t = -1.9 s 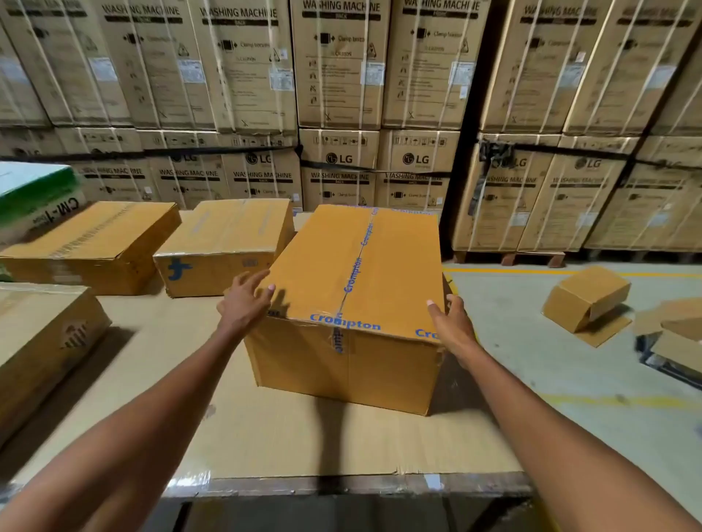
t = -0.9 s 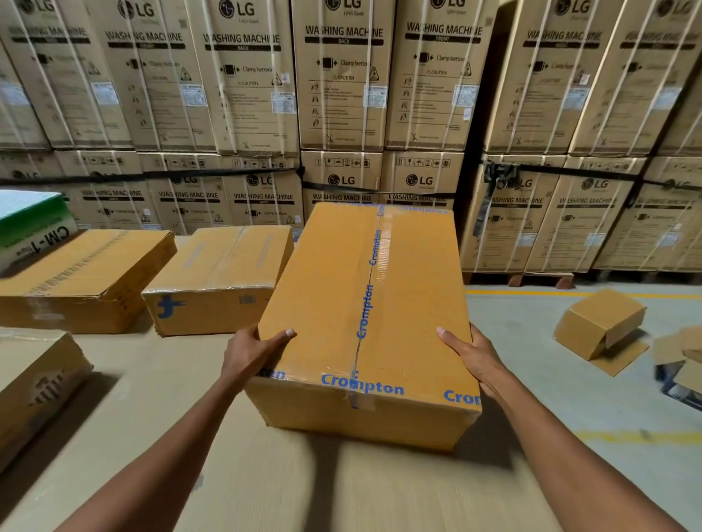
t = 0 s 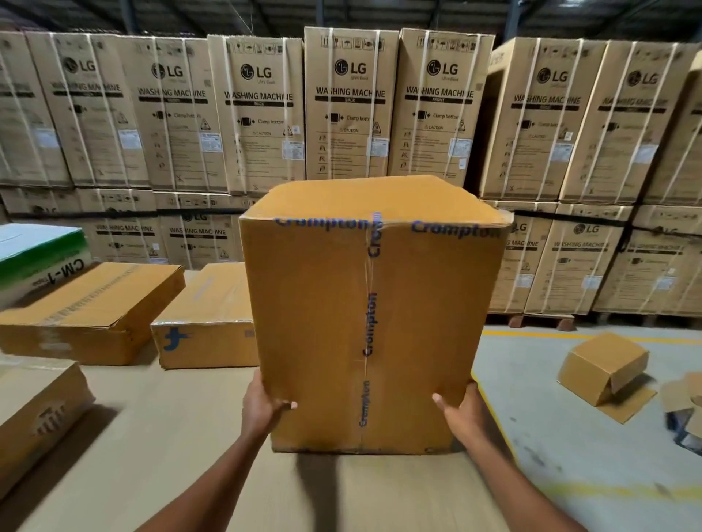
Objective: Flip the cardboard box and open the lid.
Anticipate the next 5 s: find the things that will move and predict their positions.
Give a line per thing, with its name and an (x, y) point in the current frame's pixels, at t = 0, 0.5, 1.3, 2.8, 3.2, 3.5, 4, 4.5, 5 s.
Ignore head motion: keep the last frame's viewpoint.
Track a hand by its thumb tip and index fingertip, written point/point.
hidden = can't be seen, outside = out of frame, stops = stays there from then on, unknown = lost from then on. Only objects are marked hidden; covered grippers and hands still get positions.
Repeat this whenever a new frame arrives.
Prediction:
large orange Crompton cardboard box: (371, 318) (369, 315) (387, 273) (373, 381) (372, 384) (375, 384) (371, 384) (395, 403) (453, 456)
left hand: (303, 402)/(275, 369) (231, 229)/(256, 231) (282, 228)/(287, 232) (265, 392)/(273, 387) (264, 399)/(263, 384) (270, 383)/(272, 380) (240, 391)/(253, 378) (278, 410)/(287, 423) (328, 486)/(334, 498)
right hand: (433, 395)/(465, 384) (519, 237)/(496, 243) (493, 229)/(494, 237) (447, 466)/(464, 443) (460, 427)/(470, 407) (479, 395)/(478, 390) (504, 428)/(491, 405) (521, 419)/(512, 449) (621, 479)/(643, 524)

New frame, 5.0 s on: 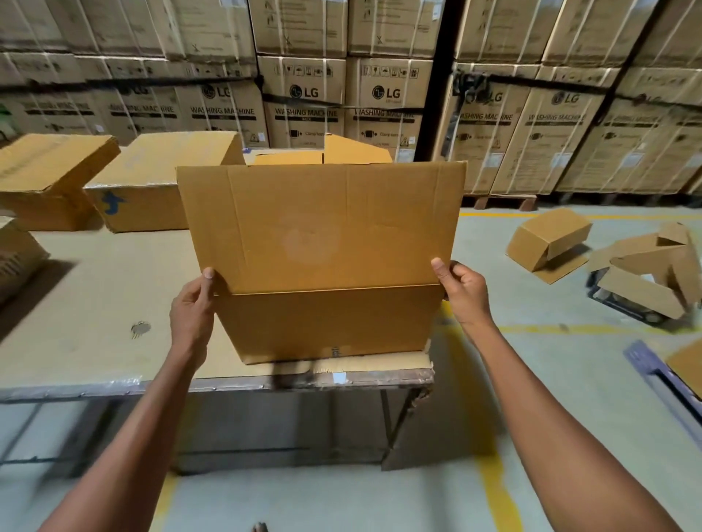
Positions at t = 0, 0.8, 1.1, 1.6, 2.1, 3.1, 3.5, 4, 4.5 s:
large orange Crompton cardboard box: (327, 261) (335, 281) (333, 283) (334, 286) (333, 293) (329, 295) (329, 296) (335, 297) (336, 306)
left hand: (207, 270)/(224, 286) (209, 294)/(225, 304) (209, 295)/(226, 307) (205, 299)/(222, 305) (185, 301)/(220, 307) (324, 336)/(328, 328) (293, 289)/(263, 248) (230, 308)/(224, 283) (219, 311)/(221, 290)
right hand: (435, 259)/(447, 289) (452, 288)/(469, 327) (453, 292)/(472, 333) (454, 294)/(469, 334) (473, 288)/(454, 316) (403, 342)/(444, 290) (403, 343)/(446, 290) (404, 343)/(446, 290) (335, 326)/(334, 310)

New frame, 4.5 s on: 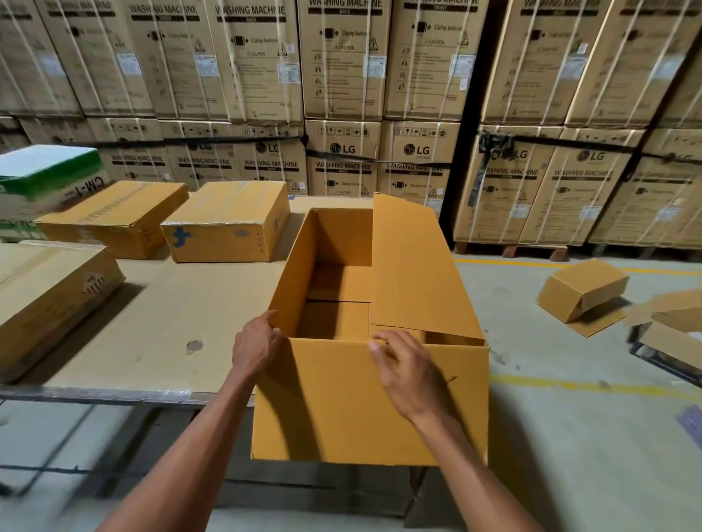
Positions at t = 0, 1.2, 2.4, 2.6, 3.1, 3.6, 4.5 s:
large orange Crompton cardboard box: (373, 329) (372, 328) (411, 314) stops
left hand: (272, 328)/(274, 312) (272, 330)/(273, 309) (128, 375)/(132, 360) (93, 370)/(100, 357) (121, 311)/(127, 304) (146, 265)/(153, 263) (173, 222)/(169, 218)
right hand: (375, 341)/(373, 331) (470, 330)/(465, 305) (231, 323)/(223, 314) (193, 332)/(184, 322) (190, 304)/(189, 296) (218, 259)/(218, 255) (256, 224)/(271, 225)

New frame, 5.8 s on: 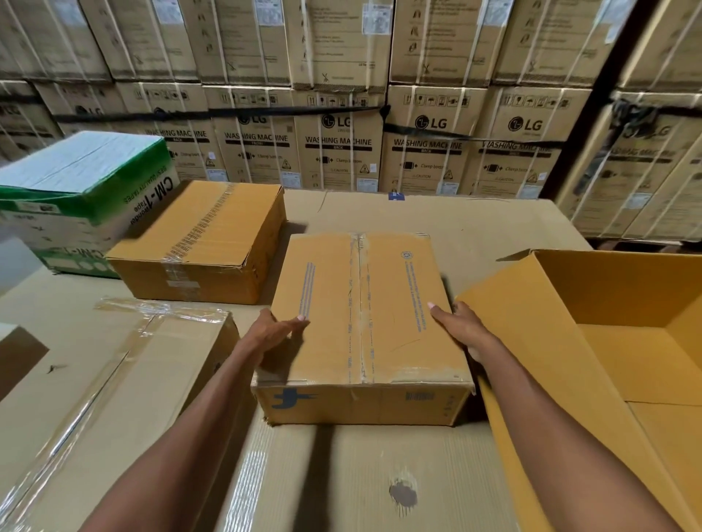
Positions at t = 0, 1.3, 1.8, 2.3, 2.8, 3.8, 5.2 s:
brown cardboard box with blue Flipkart logo: (362, 327) (372, 336) (377, 377) (380, 367) (375, 354) (362, 450) (361, 455)
left hand: (308, 315)/(285, 325) (262, 383)/(250, 358) (171, 345)/(224, 340) (196, 359)/(209, 341) (239, 456)/(230, 425) (191, 504)/(193, 455) (433, 515)/(391, 464)
right hand: (429, 300)/(455, 301) (499, 370)/(507, 352) (656, 354)/(594, 316) (603, 356)/(567, 343) (525, 462)/(533, 407) (531, 524)/(523, 477) outside

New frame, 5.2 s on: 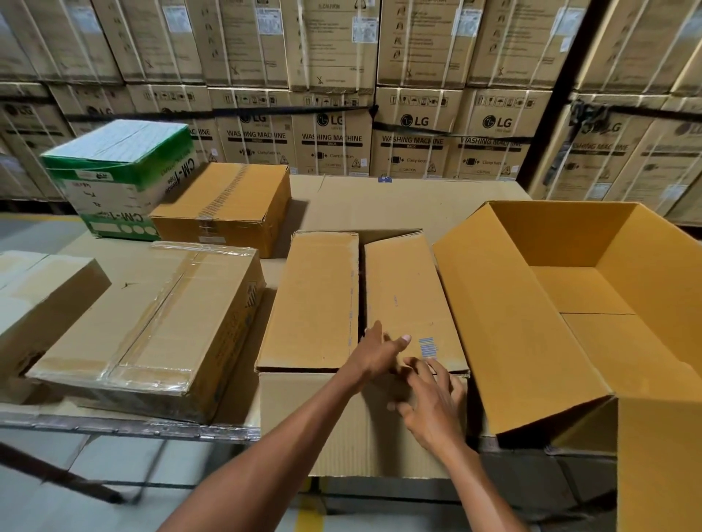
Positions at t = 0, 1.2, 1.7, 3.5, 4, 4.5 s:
brown cardboard box with blue Flipkart logo: (362, 335) (358, 341) (355, 335) (376, 279) (578, 240) outside
left hand: (410, 332)/(383, 322) (244, 277)/(218, 257) (245, 265)/(218, 242) unknown
right hand: (388, 403)/(396, 372) (345, 328)/(351, 320) (380, 285)/(377, 278) (653, 162)/(628, 93) outside outside

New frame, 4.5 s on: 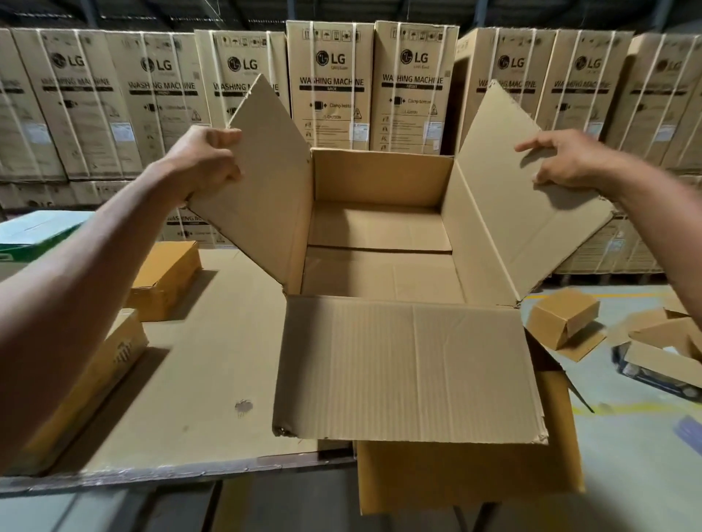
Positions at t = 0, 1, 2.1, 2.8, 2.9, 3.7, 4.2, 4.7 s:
brown cardboard box with blue Flipkart logo: (389, 263) (424, 312) (412, 339) (412, 340) (413, 339) (414, 331) stops
left hand: (242, 167)/(241, 132) (334, 234)/(334, 204) (338, 291)/(335, 267) (335, 292)/(334, 269) (340, 290)/(334, 270) (328, 305)/(321, 285) (225, 410)/(226, 394) (133, 454)/(143, 439)
right hand: (540, 177)/(518, 145) (544, 227)/(523, 211) (509, 278)/(490, 266) (513, 281)/(497, 266) (511, 284)/(497, 267) (458, 276)/(452, 263) (315, 343)/(308, 334) (217, 405)/(214, 396)

